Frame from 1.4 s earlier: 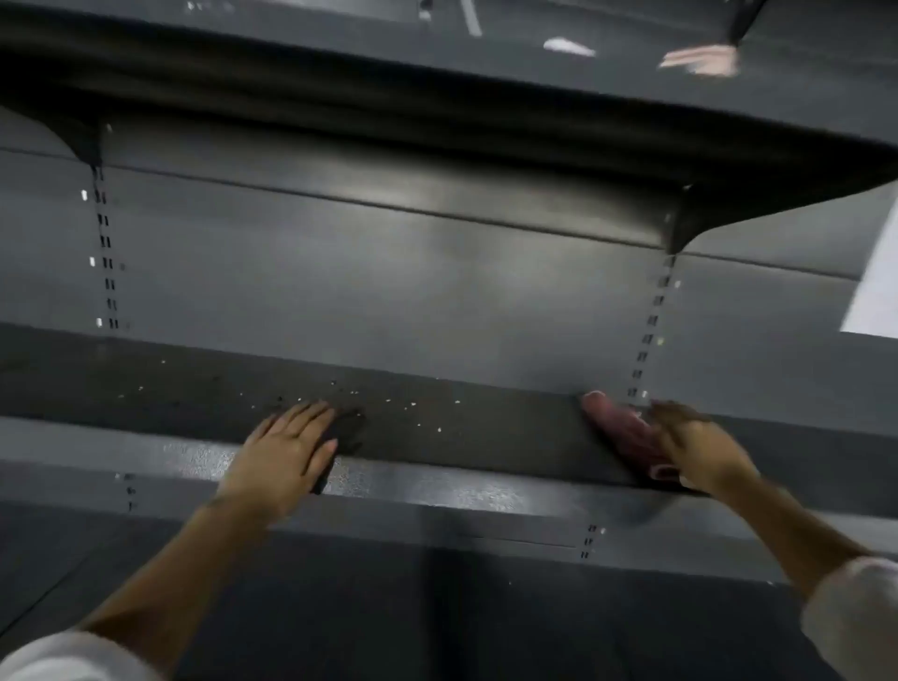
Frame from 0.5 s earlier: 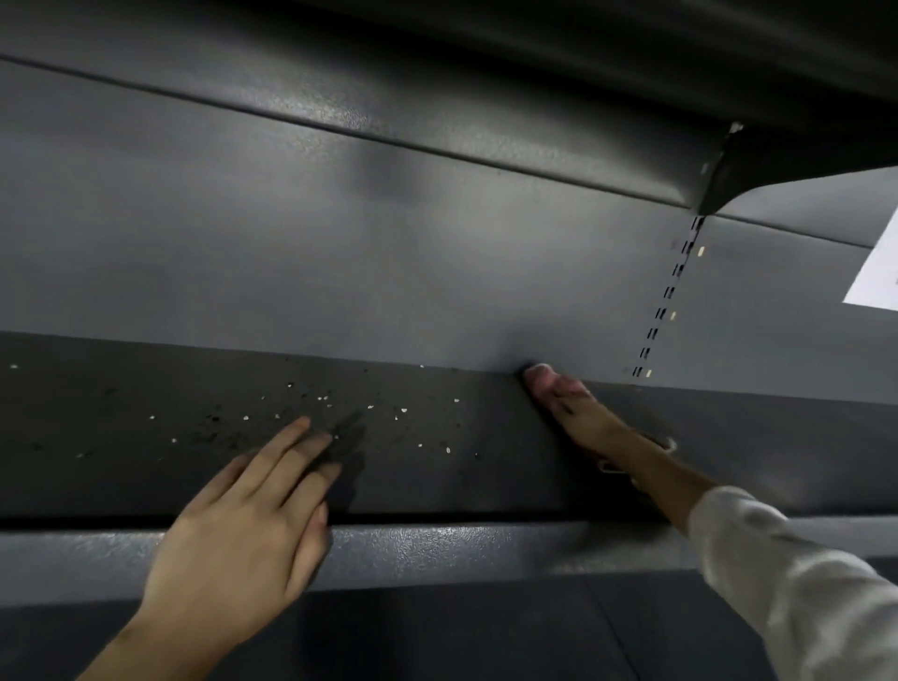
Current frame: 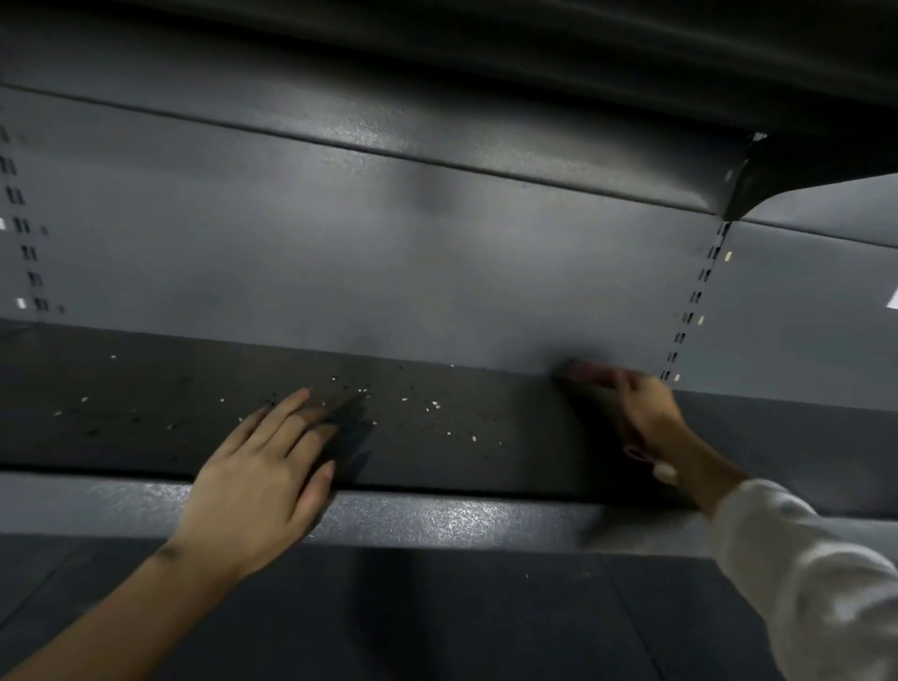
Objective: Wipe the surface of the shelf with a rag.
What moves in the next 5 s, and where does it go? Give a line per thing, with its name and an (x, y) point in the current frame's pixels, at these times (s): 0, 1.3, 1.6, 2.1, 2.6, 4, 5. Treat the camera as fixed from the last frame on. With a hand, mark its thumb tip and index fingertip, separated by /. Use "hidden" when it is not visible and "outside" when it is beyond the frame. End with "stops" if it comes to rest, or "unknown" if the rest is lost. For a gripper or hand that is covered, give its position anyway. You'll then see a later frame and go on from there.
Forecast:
pink rag: (615, 400) (558, 412) (396, 395) (547, 403) (363, 391) (424, 404) (440, 381)
pile of crumbs and dirt: (393, 407) (393, 407) (315, 407) (284, 405) (276, 404) (147, 405) (147, 405)
left hand: (341, 438)/(327, 440) (201, 466)/(213, 450) (156, 463)/(179, 448) (155, 474)/(175, 467) (143, 463)/(161, 458) (10, 488)/(55, 474) outside
right hand: (616, 376)/(604, 386) (532, 423)/(533, 409) (381, 402)/(385, 402) (535, 387)/(540, 398) (371, 357)/(355, 375) (398, 423)/(403, 403) (400, 378)/(417, 370)

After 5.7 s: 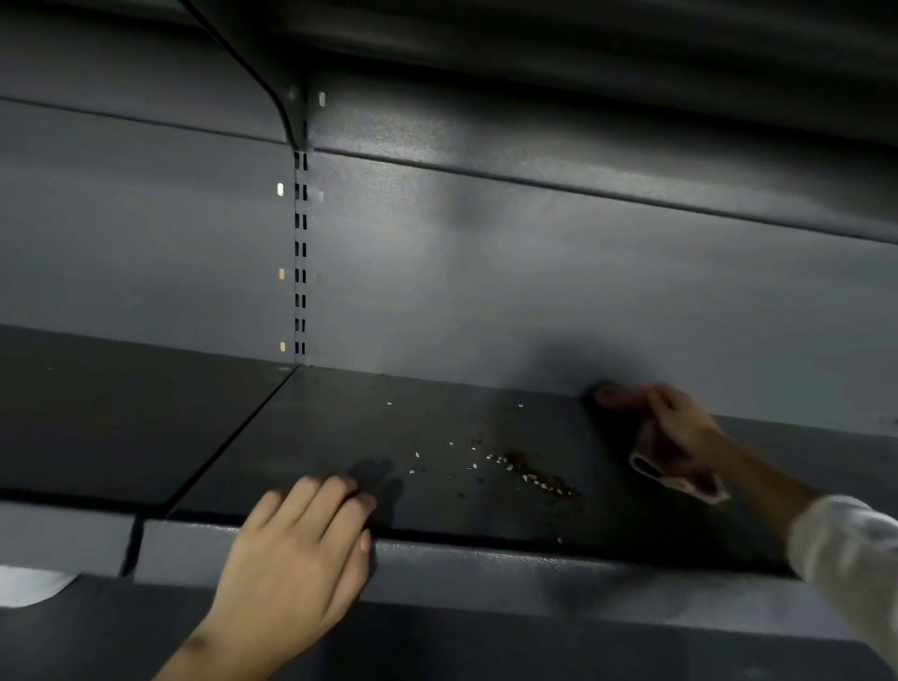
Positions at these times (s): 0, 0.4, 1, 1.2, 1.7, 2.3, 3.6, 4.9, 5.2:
pink rag: (657, 438) (498, 421) (664, 475) (538, 462) (446, 417) (300, 403) (389, 416) (334, 426) (143, 404)
pile of crumbs and dirt: (530, 475) (502, 467) (523, 476) (488, 461) (173, 441) (173, 441) (173, 441) (173, 441) (147, 421)
left hand: (366, 523)/(363, 506) (365, 527)/(372, 497) (238, 518)/(265, 499) (213, 530)/(244, 511) (177, 494)/(210, 476) (197, 505)/(225, 484) (129, 489)/(152, 481) outside outside
right hand: (635, 399)/(610, 420) (493, 407)/(487, 415) (634, 485)/(628, 469) (528, 469)/(511, 464) (432, 390)/(414, 394) (303, 400)/(302, 403) (384, 353)/(383, 367) (299, 442)/(324, 415) (127, 414)/(148, 412)

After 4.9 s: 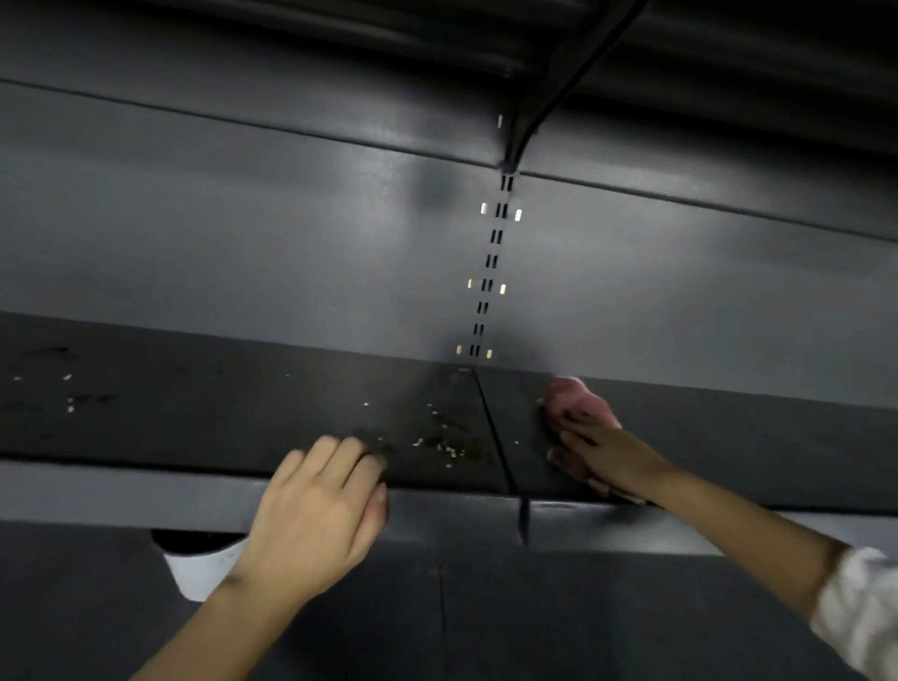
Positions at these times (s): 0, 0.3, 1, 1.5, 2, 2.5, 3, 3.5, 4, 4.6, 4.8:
pink rag: (578, 418) (421, 407) (344, 381) (457, 406) (280, 372) (345, 353) (411, 379) (167, 384) (248, 389) (361, 358) (198, 345)
pile of crumbs and dirt: (442, 444) (399, 422) (349, 434) (288, 436) (288, 436) (288, 436) (288, 436) (288, 436) (287, 442) (281, 457) (281, 457)
left hand: (379, 476)/(370, 470) (319, 483)/(323, 474) (278, 488)/(283, 481) (184, 469)/(186, 468) (171, 463)/(175, 459) (173, 470)/(178, 460) (78, 464)/(95, 452) outside/(17, 462) outside/(14, 457) outside outside
right hand: (558, 433)/(552, 409) (420, 415)/(415, 413) (347, 391)/(340, 387) (420, 422)/(445, 401) (287, 365)/(288, 360) (330, 367)/(328, 363) (407, 381)/(399, 374) (190, 377)/(190, 376) (219, 410)/(232, 409) (351, 360)/(352, 374) (206, 362)/(193, 353)

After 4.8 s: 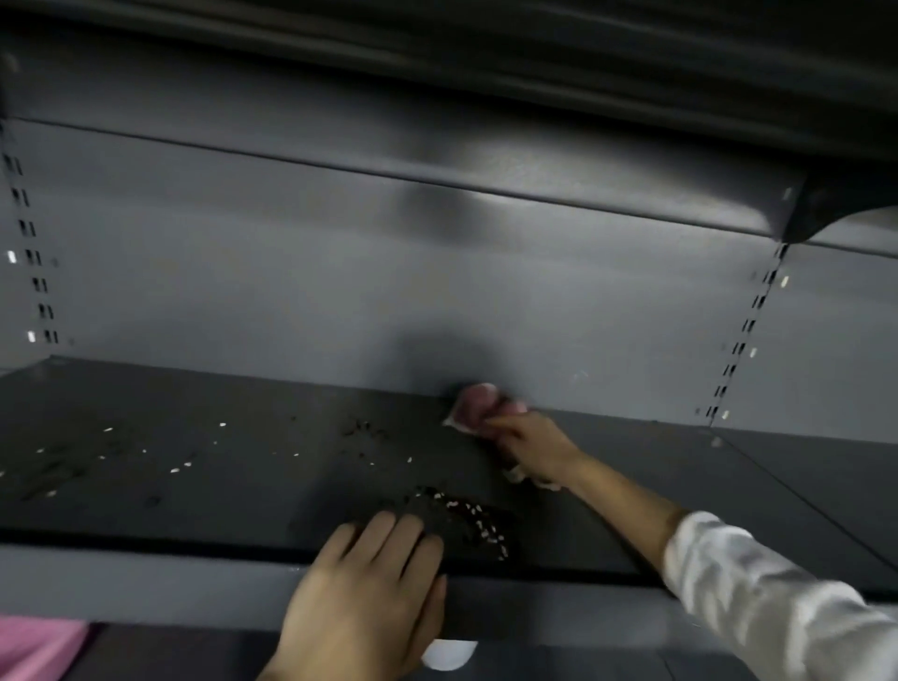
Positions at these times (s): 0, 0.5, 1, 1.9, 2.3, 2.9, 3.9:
pink rag: (485, 416) (493, 406) (502, 397) (519, 472) (279, 439) (458, 405) (310, 393)
pile of crumbs and dirt: (473, 518) (473, 518) (473, 518) (473, 518) (317, 479) (250, 488) (250, 488)
left hand: (438, 563)/(427, 543) (391, 567)/(382, 550) (375, 570)/(365, 551) (169, 580)/(207, 548) (157, 569)/(189, 538) (145, 551)/(169, 537) (153, 529)/(172, 526)
right hand: (503, 435)/(476, 423) (524, 425)/(496, 407) (545, 410)/(506, 385) (501, 484)/(495, 466) (261, 476)/(264, 464) (433, 410)/(439, 423) (307, 407)/(300, 404)

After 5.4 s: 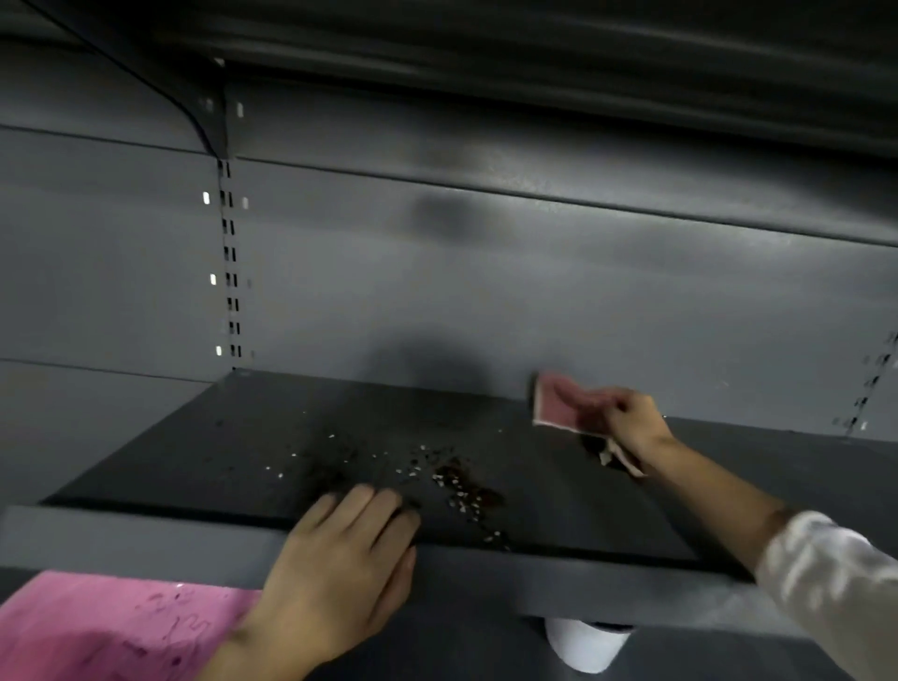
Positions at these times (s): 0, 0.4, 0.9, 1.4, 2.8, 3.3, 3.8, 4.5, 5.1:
pink rag: (572, 407) (455, 429) (579, 475) (369, 430) (366, 390) (443, 467) (436, 454) (329, 387) (275, 395)
pile of crumbs and dirt: (463, 493) (463, 493) (463, 493) (372, 473) (340, 487) stops
left hand: (415, 531)/(409, 518) (347, 540)/(354, 518) (286, 550)/(309, 533) (250, 539)/(276, 523) (205, 507)/(226, 504) (121, 536)/(156, 524) (72, 545)/(139, 516) (91, 557)/(149, 526) (117, 522)/(148, 514)
right hand: (599, 405)/(577, 407) (467, 447)/(470, 441) (564, 476)/(567, 468) (381, 429)/(368, 451) (358, 393)/(360, 393) (445, 460)/(461, 465) (434, 440)/(461, 449) (320, 385)/(341, 378) (276, 391)/(279, 388)

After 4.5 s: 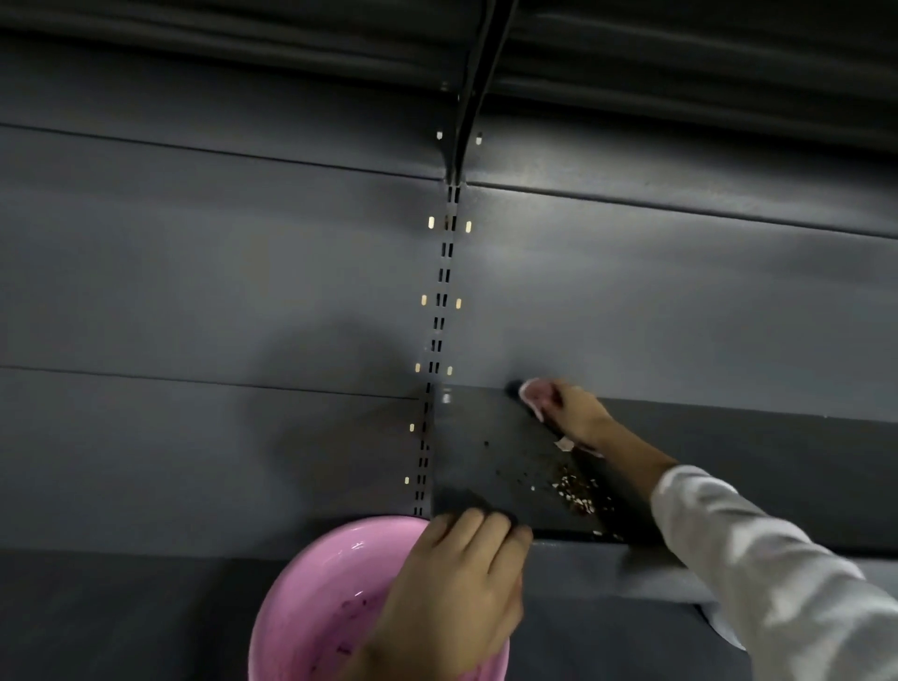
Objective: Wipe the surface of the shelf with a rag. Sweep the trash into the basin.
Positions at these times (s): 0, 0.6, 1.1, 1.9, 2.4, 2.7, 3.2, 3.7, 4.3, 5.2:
pink rag: (542, 400) (500, 411) (651, 431) (658, 473) (548, 459) (601, 465) (537, 460) (536, 457) (556, 476) (369, 513)
pink plastic basin: (368, 628) (368, 628) (368, 628) (368, 628) (368, 628) (368, 628) (368, 628) (374, 661) (423, 623) (425, 663)
pile of crumbs and dirt: (575, 491) (575, 491) (575, 491) (575, 491) (538, 509) (536, 510) (536, 510) (536, 510) (540, 511) outside
left hand: (512, 580)/(518, 547) (509, 546)/(517, 536) (509, 558)/(516, 534) (512, 564)/(516, 533) (512, 562)/(515, 534) (490, 594)/(516, 529) (278, 672)/(230, 644) (281, 677)/(279, 670) (311, 620)/(316, 603) (302, 617)/(301, 612)
right hand: (540, 399)/(545, 391) (507, 408)/(497, 403) (639, 420)/(644, 443) (665, 471)/(651, 454) (567, 453)/(561, 449) (625, 464)/(622, 458) (555, 467)/(551, 456) (558, 463)/(553, 448) (555, 469)/(546, 458) (337, 486)/(354, 480)

